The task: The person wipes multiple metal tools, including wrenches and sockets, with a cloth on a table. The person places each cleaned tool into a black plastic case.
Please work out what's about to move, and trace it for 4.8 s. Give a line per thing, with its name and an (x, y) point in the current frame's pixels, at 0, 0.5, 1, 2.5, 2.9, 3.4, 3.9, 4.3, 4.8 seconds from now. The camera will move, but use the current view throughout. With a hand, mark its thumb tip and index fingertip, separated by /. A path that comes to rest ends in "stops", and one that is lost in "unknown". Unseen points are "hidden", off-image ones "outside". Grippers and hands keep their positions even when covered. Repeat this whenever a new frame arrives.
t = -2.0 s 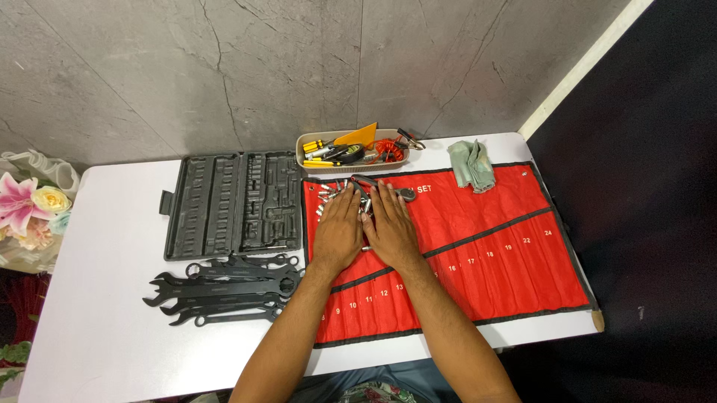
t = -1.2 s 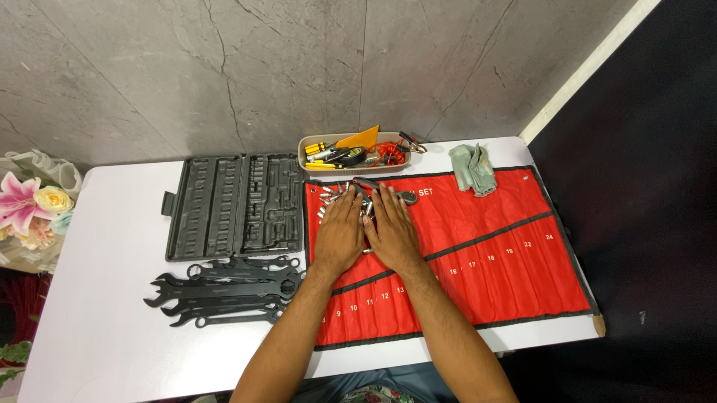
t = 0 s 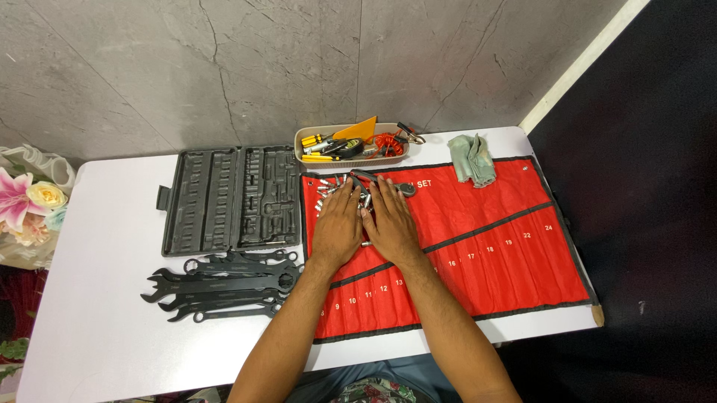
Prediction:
pale green cloth: (472, 159) (472, 159) (472, 159) (439, 186) (409, 183) (437, 188) (442, 183) (395, 179) (392, 187)
ratchet wrench with dark grip: (383, 181) (383, 181) (383, 181) (383, 181) (385, 182) (388, 183) (384, 189) (374, 199) (375, 202)
left hand: (358, 210)/(355, 187) (361, 209)/(357, 184) (431, 192)/(429, 166) (426, 187)/(415, 145) (404, 171)/(404, 161) (380, 181)/(380, 182) (381, 195)/(379, 187) (366, 203)/(379, 205) (369, 203)/(383, 208)
right hand: (364, 210)/(374, 183) (365, 209)/(376, 180) (436, 190)/(456, 164) (470, 184)/(460, 183) (399, 216)/(418, 183) (433, 193)/(443, 179) (437, 190)/(452, 174) (393, 209)/(388, 185) (392, 215)/(382, 197)

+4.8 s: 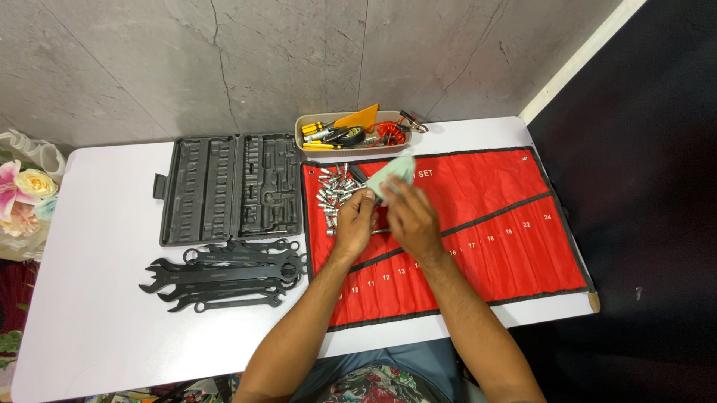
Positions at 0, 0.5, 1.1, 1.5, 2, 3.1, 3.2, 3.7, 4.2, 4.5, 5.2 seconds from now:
pale green cloth: (393, 176) (427, 168) (403, 181) (405, 163) (388, 188) (380, 182) (379, 183) (406, 185) (417, 166) (393, 166) (397, 167)
left hand: (370, 192)/(384, 197) (368, 191)/(382, 186) (358, 189)/(373, 181) (378, 196)/(386, 184) (384, 205)/(372, 176) (382, 203)/(366, 170) (381, 204)/(356, 169) (361, 182)/(342, 179) (361, 183)/(366, 198) (357, 184)/(363, 201) (365, 189)/(363, 189)
right hand: (395, 204)/(384, 186) (419, 190)/(424, 169) (413, 204)/(405, 181) (397, 192)/(404, 162) (406, 207)/(389, 190) (386, 213)/(380, 185) (373, 220)/(380, 185) (400, 200)/(410, 189) (413, 198)/(412, 176) (396, 191)/(385, 175) (397, 191)/(391, 175)

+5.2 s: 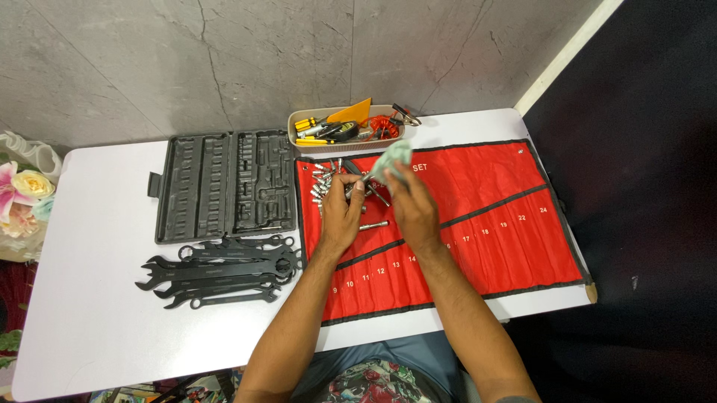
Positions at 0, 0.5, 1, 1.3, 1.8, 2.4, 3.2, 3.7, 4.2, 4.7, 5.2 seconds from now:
pale green cloth: (392, 161) (380, 166) (388, 170) (413, 158) (420, 159) (405, 165) (378, 178) (411, 163) (408, 158) (398, 157) (377, 170)
ratchet wrench with dark grip: (375, 175) (380, 169) (384, 176) (385, 179) (384, 178) (394, 185) (364, 182) (356, 176) (383, 188) (372, 182) (367, 185)
left hand: (360, 184)/(359, 184) (367, 187)/(362, 183) (373, 190)/(369, 182) (371, 196)/(374, 182) (376, 193)/(373, 182) (402, 215)/(391, 174) (372, 186)/(367, 179) (354, 175)/(347, 178) (382, 194)/(383, 185) (346, 181)/(365, 183) (348, 181)/(361, 190)
right hand: (393, 186)/(386, 169) (391, 189)/(381, 175) (393, 197)/(383, 180) (419, 182)/(411, 158) (420, 174)/(421, 155) (408, 184)/(411, 163) (395, 195)/(384, 182) (414, 180)/(416, 159) (408, 181)/(410, 161) (398, 182)/(394, 165) (382, 198)/(369, 181)

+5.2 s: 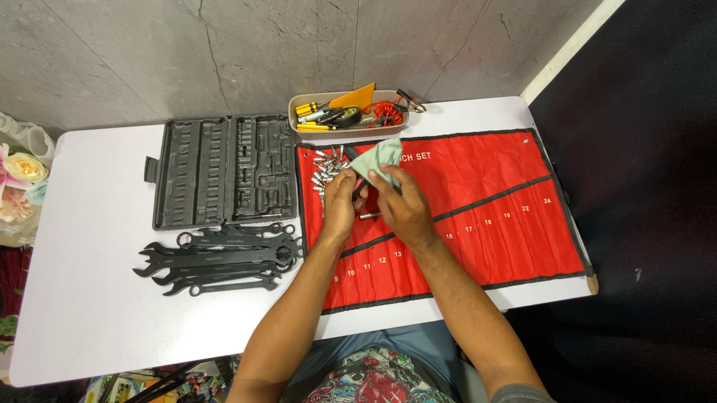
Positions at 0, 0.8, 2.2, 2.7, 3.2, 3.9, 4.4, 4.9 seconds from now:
pale green cloth: (379, 160) (398, 150) (380, 157) (404, 151) (379, 160) (404, 166) (396, 157) (402, 156)
ratchet wrench with dark grip: (369, 176) (379, 174) (375, 162) (372, 156) (371, 154) (369, 166) (391, 157) (354, 152)
left hand: (349, 171)/(363, 181) (356, 174)/(376, 177) (358, 173)/(372, 165) (372, 176)/(371, 159) (366, 177)/(366, 159) (345, 161)/(344, 150) (383, 186)/(382, 170) (368, 174)/(365, 165)
right hand: (384, 189)/(371, 172) (396, 178)/(384, 161) (385, 186)/(379, 164) (405, 178)/(406, 157) (391, 191)/(376, 168) (399, 174)/(408, 160) (395, 176)/(403, 149) (409, 176)/(408, 152)

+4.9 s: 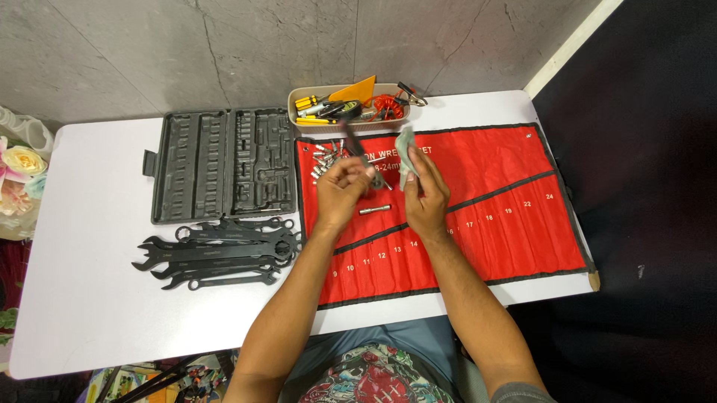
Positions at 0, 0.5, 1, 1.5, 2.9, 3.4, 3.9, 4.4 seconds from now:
pale green cloth: (406, 153) (378, 167) (394, 164) (441, 147) (379, 156) (404, 143) (381, 171) (399, 175)
ratchet wrench with dark grip: (357, 149) (365, 151) (353, 168) (411, 173) (378, 162) (382, 169) (371, 145) (297, 139)
left hand: (371, 171)/(368, 162) (367, 173)/(366, 159) (368, 169)/(365, 167) (402, 195)/(404, 172) (346, 162)/(369, 179) (367, 170)/(381, 162) (364, 169)/(367, 151) (290, 155)/(290, 143)
right hand: (413, 174)/(412, 149) (397, 190)/(382, 166) (383, 182)/(396, 156) (437, 157)/(448, 137) (388, 192)/(373, 173) (401, 175)/(402, 149) (396, 193)/(384, 176) (416, 187)/(404, 175)

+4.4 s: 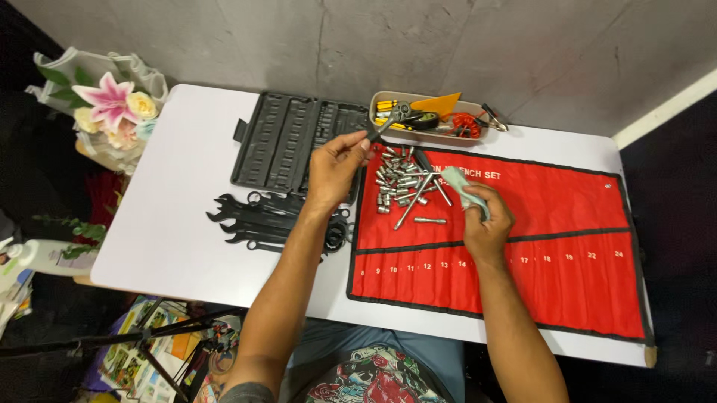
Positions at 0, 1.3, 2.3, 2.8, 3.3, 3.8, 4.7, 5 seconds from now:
pale green cloth: (463, 188) (459, 188) (474, 184) (479, 182) (503, 179) (485, 171) stops
ratchet wrench with dark grip: (379, 131) (334, 138) stops
black-handled socket driver: (427, 167) (427, 167) (427, 167) (435, 174) (458, 157) (456, 172) (464, 179) (465, 178)
left hand: (365, 145)/(367, 134) (342, 119)/(332, 114) (402, 165)/(419, 156) (424, 162)/(433, 160) (433, 166)/(435, 157) (437, 177)/(440, 169) (454, 193)/(454, 179) (454, 193)/(449, 182)
right hand: (476, 204)/(468, 189) (472, 204)/(464, 187) (480, 198)/(478, 183) (485, 196)/(485, 182) (495, 192)/(508, 182) (470, 188)/(481, 184) (479, 192)/(476, 176) (477, 189)/(477, 174)

